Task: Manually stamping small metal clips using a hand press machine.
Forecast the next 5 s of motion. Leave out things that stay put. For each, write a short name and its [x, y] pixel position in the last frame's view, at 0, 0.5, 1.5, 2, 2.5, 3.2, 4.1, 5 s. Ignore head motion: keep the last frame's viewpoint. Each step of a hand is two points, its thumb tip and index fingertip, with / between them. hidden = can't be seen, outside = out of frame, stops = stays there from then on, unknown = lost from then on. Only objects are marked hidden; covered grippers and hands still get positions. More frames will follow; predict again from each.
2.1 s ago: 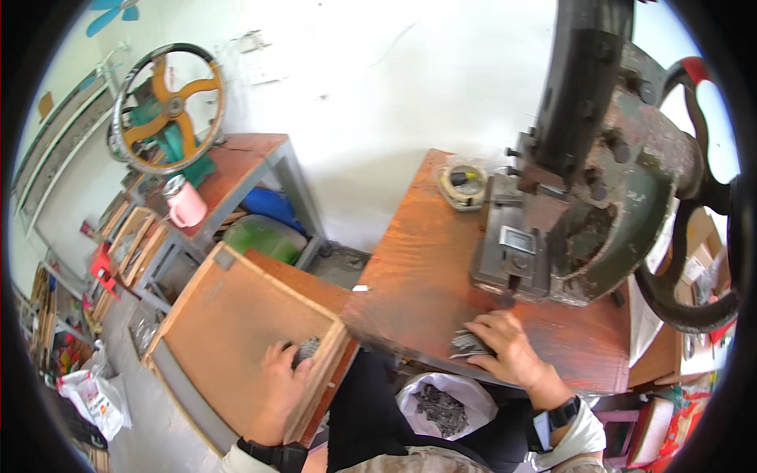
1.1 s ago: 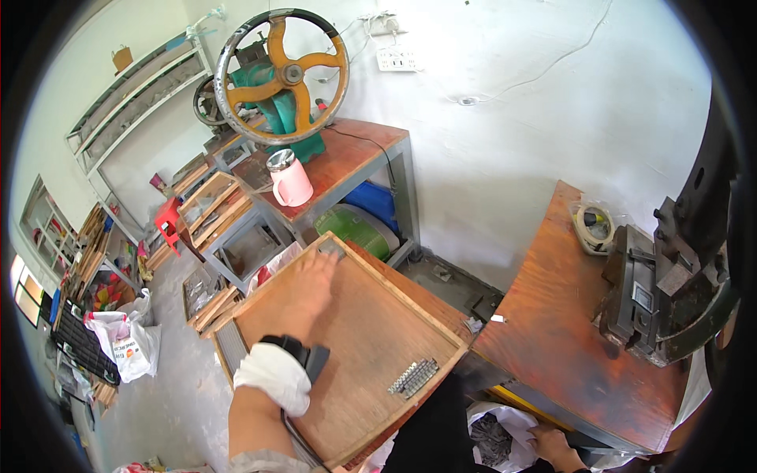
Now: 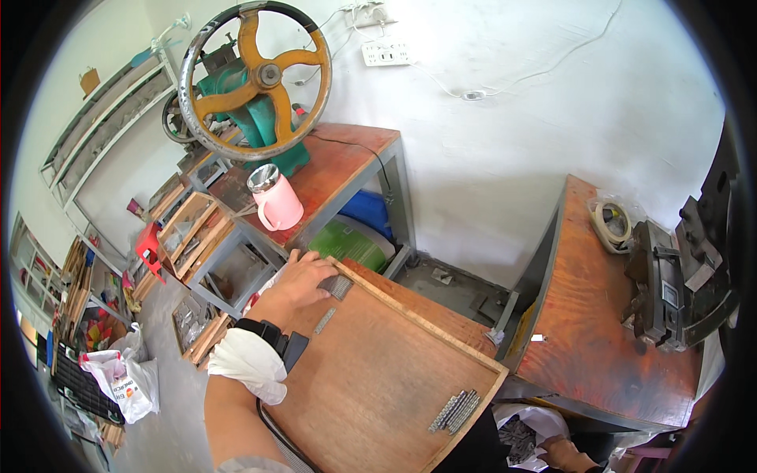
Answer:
stack of ribbed metal strips: [336, 286] [328, 298] [648, 270] [654, 289] [661, 293] [664, 295] [661, 294] [650, 292]
left hand: [327, 294]/[335, 275] [326, 312]/[321, 292] [644, 286]/[624, 271] [651, 280]/[641, 270] [638, 276]/[640, 265] [642, 253]/[643, 243] [642, 270]/[643, 259] [643, 271]/[640, 256]
right hand: [537, 460]/[539, 450] [535, 457]/[536, 447] [544, 463]/[547, 453] [551, 463]/[557, 451] [669, 324]/[677, 311] [658, 312]/[674, 287] [650, 307]/[672, 276] unknown

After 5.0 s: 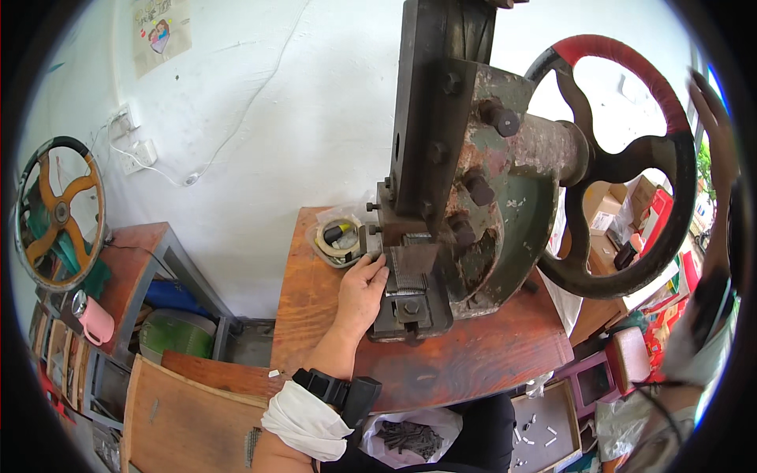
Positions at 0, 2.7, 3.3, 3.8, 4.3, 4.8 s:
stack of ribbed metal strips: [408, 284] [420, 280] [409, 282] [405, 283] [394, 274] [395, 273]
left hand: [389, 268]/[385, 255] [433, 297]/[397, 256] [382, 265]/[381, 248] [412, 278]/[373, 255] stops

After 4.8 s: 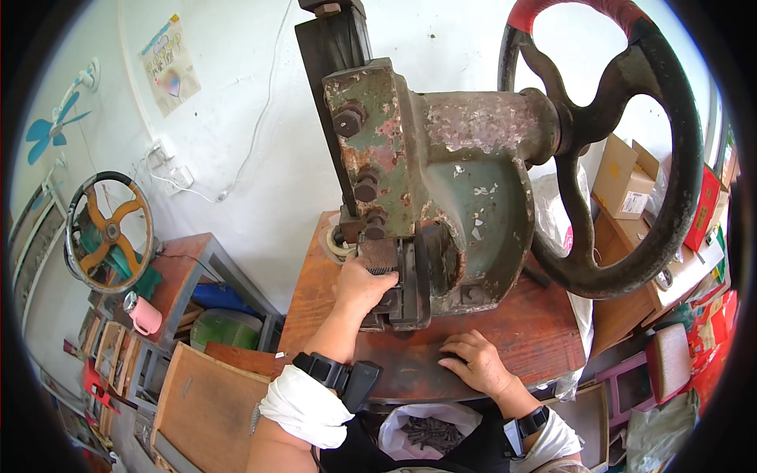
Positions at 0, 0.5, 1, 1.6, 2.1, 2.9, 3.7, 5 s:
bunch of small metal clips: [254, 419] [254, 419] [254, 419] [254, 419] [254, 419] [254, 419] [261, 415] [248, 403]
stack of ribbed metal strips: [381, 271] [377, 270] [374, 274] [344, 333] [387, 372] hidden hidden hidden
left hand: [395, 275]/[382, 261] [394, 273]/[379, 260] [382, 271]/[368, 258] [341, 347]/[337, 337] [376, 371]/[380, 358] [254, 412]/[240, 391] [272, 423]/[261, 416] [261, 413]/[254, 406]
right hand: [443, 363]/[445, 350] [444, 362]/[445, 350] [444, 363]/[446, 350] [449, 363]/[448, 351] [391, 383]/[382, 353] [363, 388]/[355, 345] [420, 446]/[410, 433] [409, 443]/[398, 429]

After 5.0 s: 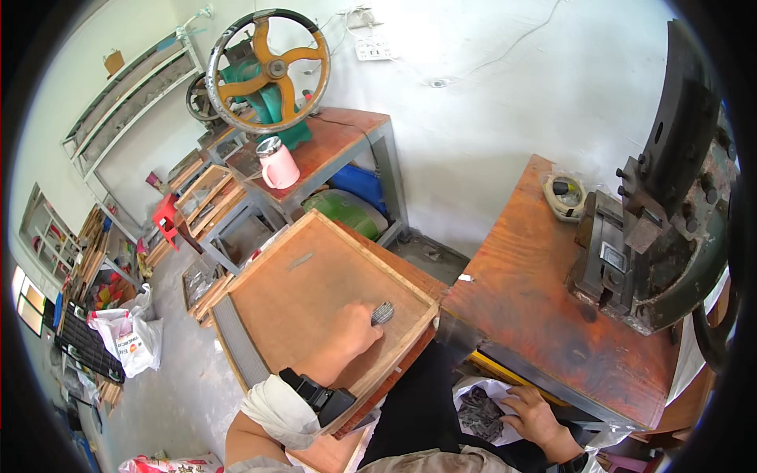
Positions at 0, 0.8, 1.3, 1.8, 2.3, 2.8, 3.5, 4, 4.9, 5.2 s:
bunch of small metal clips: [382, 313] [544, 327] [546, 326] [542, 325] [539, 327] [539, 323] [538, 318] stops
thin curved metal strip: hidden hidden hidden hidden hidden hidden hidden [527, 344] [536, 357] [539, 361]
left hand: [378, 326]/[373, 315] [531, 341]/[546, 310] [526, 340]/[539, 309] [528, 340]/[540, 309] [518, 340]/[536, 302] [515, 339]/[523, 313] [515, 340]/[525, 332] [514, 352]/[523, 341] [530, 354]/[534, 346] [536, 365]/[539, 357]
right hand: [502, 422]/[504, 404] [523, 358]/[559, 314] [537, 349]/[550, 310] [537, 349]/[557, 308] [540, 345]/[550, 313] [543, 344]/[552, 319] [541, 344]/[543, 333] [536, 356]/[538, 344] [538, 356]/[541, 345] [545, 364]/[549, 355]

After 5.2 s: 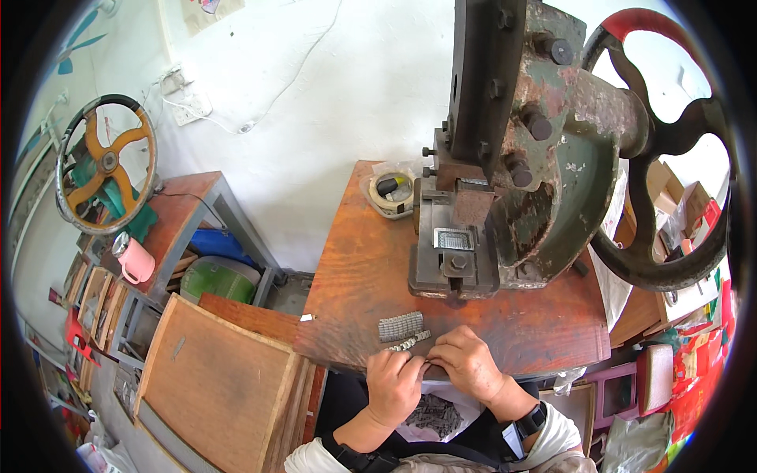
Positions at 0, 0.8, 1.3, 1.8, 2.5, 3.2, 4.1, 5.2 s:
bunch of small metal clips: [401, 326] [401, 326] [415, 314] [401, 306] stops
thin curved metal strip: [426, 363] [418, 357] [427, 355] [425, 353] [395, 364] [420, 346] hidden [414, 350]
left hand: [425, 367]/[423, 360] [399, 343]/[396, 337] [410, 320]/[407, 306] [429, 367]/[422, 353] [394, 371]/[387, 364] [418, 355]/[415, 351] [420, 403]/[429, 378] [416, 357]/[410, 352]
right hand: [436, 363]/[433, 354] [433, 355]/[430, 347] [438, 353]/[437, 347] [436, 353]/[431, 347] [402, 365]/[390, 355] [429, 348]/[423, 344] [285, 372]/[280, 370] [421, 349]/[420, 345]

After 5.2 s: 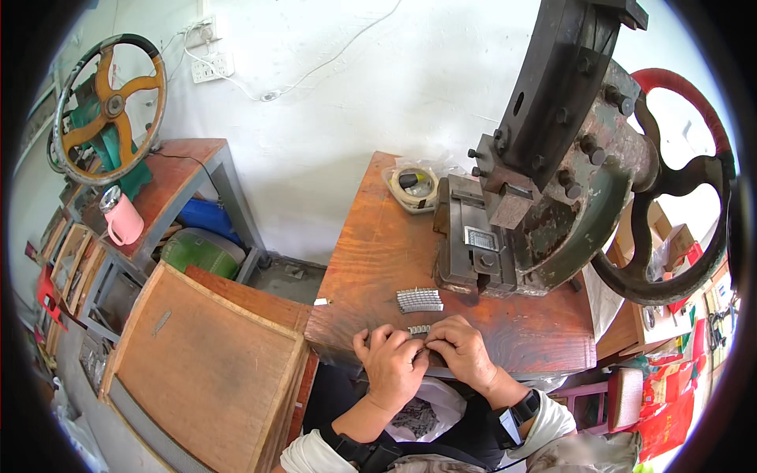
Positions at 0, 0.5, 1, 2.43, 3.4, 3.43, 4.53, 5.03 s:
curved metal clip strip: [420, 329] [420, 329] [420, 329] [431, 317] hidden hidden [432, 335] [432, 335]
thin curved metal strip: [425, 344] [423, 347] [418, 352] [431, 345] hidden hidden [424, 323] [423, 323]
left hand: [425, 351]/[420, 347] [424, 351]/[421, 347] [426, 351]/[418, 335] [426, 324]/[423, 321] [398, 313]/[394, 311] [396, 314]/[392, 312] [426, 326]/[424, 321] [424, 330]/[419, 319]
right hand: [431, 344]/[431, 340] [432, 345]/[431, 341] [439, 360]/[433, 345] [439, 344]/[441, 334] [276, 357]/[269, 355] [278, 359]/[271, 357] [437, 324]/[436, 319] [436, 321]/[435, 317]

